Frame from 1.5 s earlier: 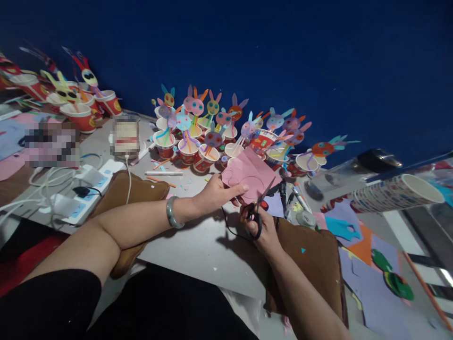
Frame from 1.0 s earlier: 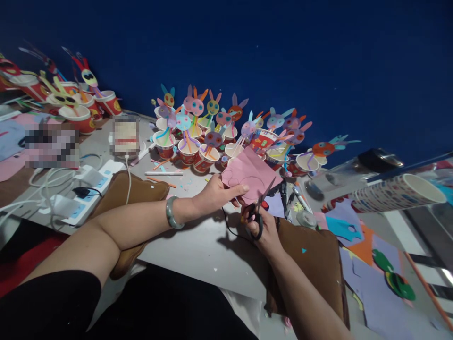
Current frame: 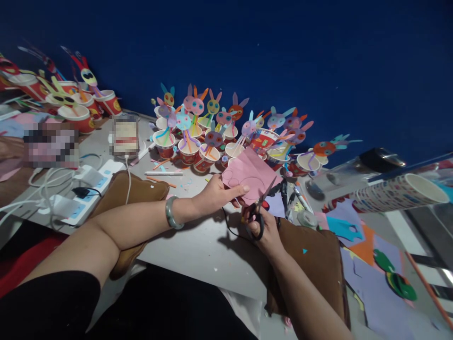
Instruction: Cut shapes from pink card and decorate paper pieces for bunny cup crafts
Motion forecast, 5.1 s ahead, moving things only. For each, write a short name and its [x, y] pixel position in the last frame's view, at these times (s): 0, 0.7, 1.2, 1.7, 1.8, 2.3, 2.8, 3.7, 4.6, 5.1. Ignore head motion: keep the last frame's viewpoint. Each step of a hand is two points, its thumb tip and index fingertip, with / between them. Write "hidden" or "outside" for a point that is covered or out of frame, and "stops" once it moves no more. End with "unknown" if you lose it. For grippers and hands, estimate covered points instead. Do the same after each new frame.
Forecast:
left hand: [255, 189]/[247, 194] [254, 187]/[245, 195] [255, 186]/[244, 194] [252, 185]/[246, 189] [251, 184]/[245, 188] [249, 182]/[240, 192] [251, 186]/[240, 194] [247, 183]/[238, 194] [248, 186]/[237, 198] [248, 185]/[235, 197]

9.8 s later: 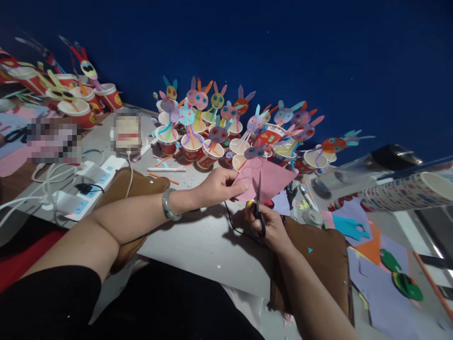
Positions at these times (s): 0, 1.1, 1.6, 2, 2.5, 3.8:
pink card piece: [260, 180] [262, 182] [262, 184] [261, 184] [261, 185] [259, 190]

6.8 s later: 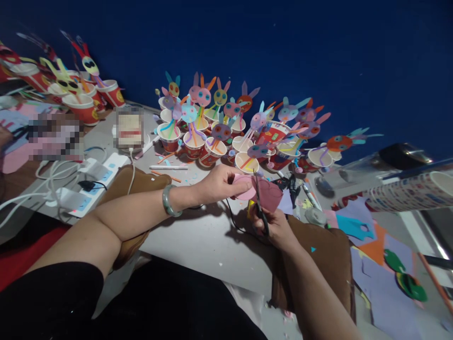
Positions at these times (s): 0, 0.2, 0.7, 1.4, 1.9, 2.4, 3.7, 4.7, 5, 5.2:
left hand: [255, 185]/[241, 193] [254, 184]/[238, 192] [260, 189]/[247, 191] [252, 185]/[249, 184] [251, 188]/[245, 190] [253, 194]/[245, 198] stops
right hand: [249, 219]/[259, 222] [249, 219]/[259, 222] [251, 217]/[256, 222] [265, 222]/[250, 226] [269, 227]/[250, 231] [259, 224]/[250, 224] [261, 228]/[250, 223] [258, 226]/[256, 225] stops

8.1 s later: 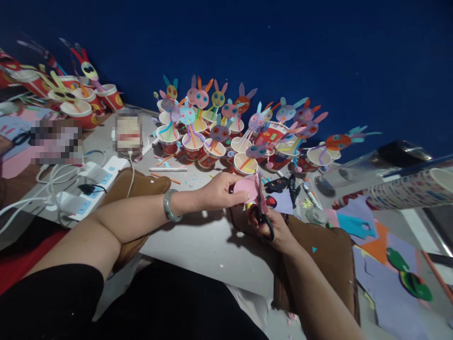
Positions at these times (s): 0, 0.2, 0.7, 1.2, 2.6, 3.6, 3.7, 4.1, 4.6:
black-handled scissors: [260, 209] [261, 209] [260, 210] [260, 209] [254, 217] [256, 211] stops
pink card piece: [246, 189] [246, 188] [246, 190] [246, 189] [233, 162] [240, 183] [240, 185] [241, 187] [243, 188]
left hand: [252, 197]/[241, 200] [252, 196]/[244, 199] [249, 197]/[239, 199] [251, 196]/[240, 199] [236, 163]/[238, 163] [242, 187]/[238, 191] [243, 189]/[239, 193] [244, 193]/[240, 196] [244, 194]/[242, 196]
right hand: [259, 227]/[257, 225] [259, 226]/[256, 225] [258, 227]/[257, 225] [258, 226]/[257, 225] [266, 236]/[256, 233] [266, 227]/[255, 228] stops

